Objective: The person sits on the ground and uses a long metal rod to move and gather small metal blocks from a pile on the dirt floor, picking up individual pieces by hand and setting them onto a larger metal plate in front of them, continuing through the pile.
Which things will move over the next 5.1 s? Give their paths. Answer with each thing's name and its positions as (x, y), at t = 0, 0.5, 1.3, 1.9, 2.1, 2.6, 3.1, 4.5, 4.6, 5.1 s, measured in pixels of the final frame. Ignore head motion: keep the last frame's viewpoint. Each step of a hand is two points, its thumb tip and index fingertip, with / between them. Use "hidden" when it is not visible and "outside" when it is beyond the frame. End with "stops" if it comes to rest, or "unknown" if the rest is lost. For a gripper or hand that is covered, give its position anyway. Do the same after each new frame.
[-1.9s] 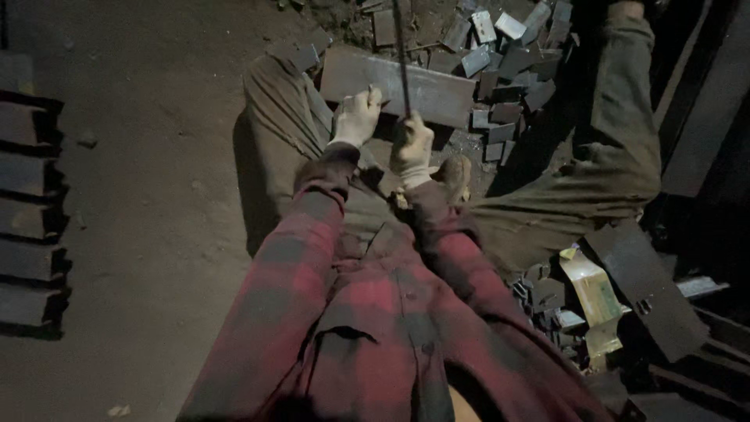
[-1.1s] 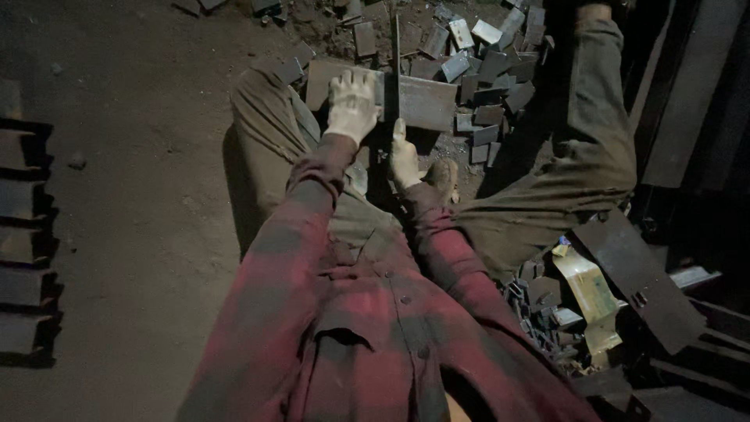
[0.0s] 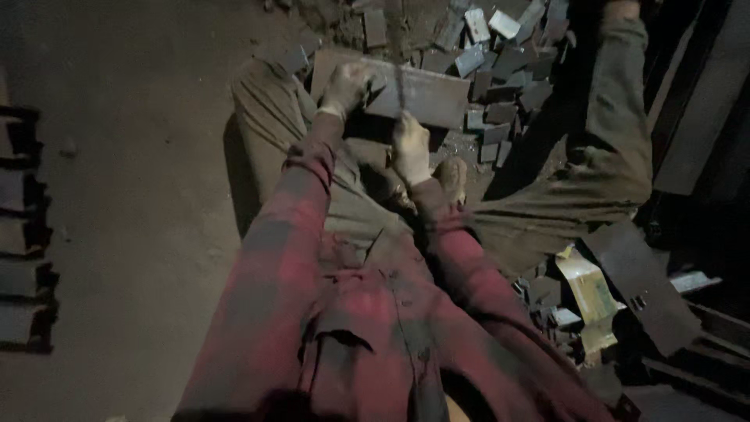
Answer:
long flat metal bar: (398, 61) (390, 57) (384, 65) (436, 48) (395, 70) (406, 64) (523, 124) hidden hidden (645, 2)
left hand: (378, 61)/(370, 81) (383, 57)/(384, 68) (390, 68)/(387, 83) (392, 68)/(389, 84) (391, 70)/(387, 87) (393, 63)/(390, 72) (453, 64)/(440, 62) unknown
right hand: (402, 108)/(398, 130) (396, 107)/(401, 117) (402, 110)/(402, 135) (417, 104)/(409, 116) (407, 109)/(402, 109) (409, 122)/(412, 153) (462, 177)/(450, 199) outside/(688, 379) (744, 394)/(693, 351) (627, 35)/(610, 59)

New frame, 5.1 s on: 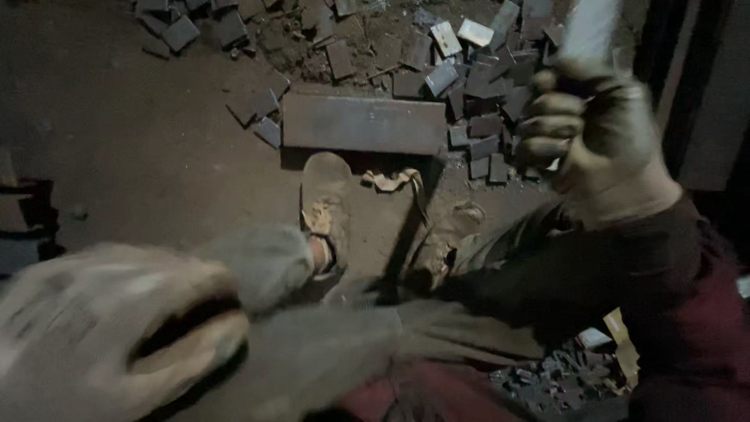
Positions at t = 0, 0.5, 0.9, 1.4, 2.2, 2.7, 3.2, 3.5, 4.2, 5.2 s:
long flat metal bar: (589, 26) (606, 70) (649, 69) (627, 85) (560, 85) (424, 114) (386, 139) (373, 132) (467, 124) (389, 111)
small dark metal block: hidden hidden hidden hidden (321, 81) (331, 106) (349, 133) (360, 149) (355, 150) (354, 154)
left hand: (243, 296)/(235, 284) (371, 114)/(372, 87) (412, 111)/(417, 88) unknown
right hand: (578, 62)/(561, 92) (618, 109)/(564, 105) (662, 109)/(614, 100) (647, 105)/(599, 104) (548, 138)/(527, 142) (411, 178)/(417, 193) (381, 196)/(376, 216) (376, 187)/(378, 200) (391, 180)/(394, 184) (386, 174)/(387, 182)

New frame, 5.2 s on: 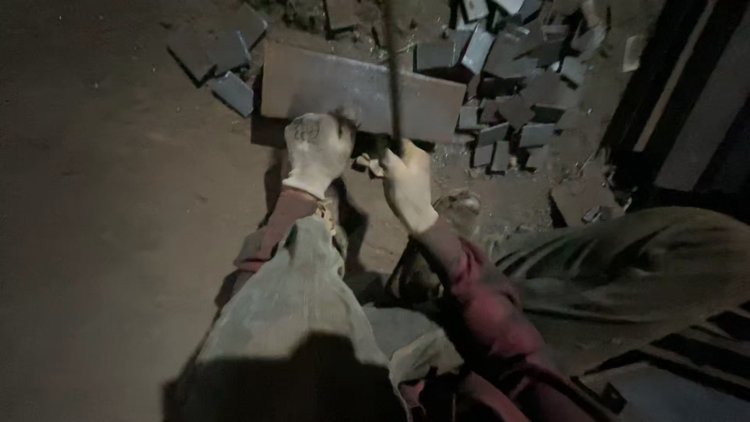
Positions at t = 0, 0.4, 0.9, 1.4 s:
long flat metal bar: (394, 70) (388, 77) (418, 72) (439, 66)
small dark metal block: (346, 121) (346, 112) (334, 104) hidden
left hand: (346, 120)/(339, 126) (346, 112)/(339, 126) (355, 90)/(343, 98) (394, 13)/outside
right hand: (386, 149)/(384, 158) (379, 161)/(377, 167) (395, 161)/(393, 152) (404, 153)/(394, 154)

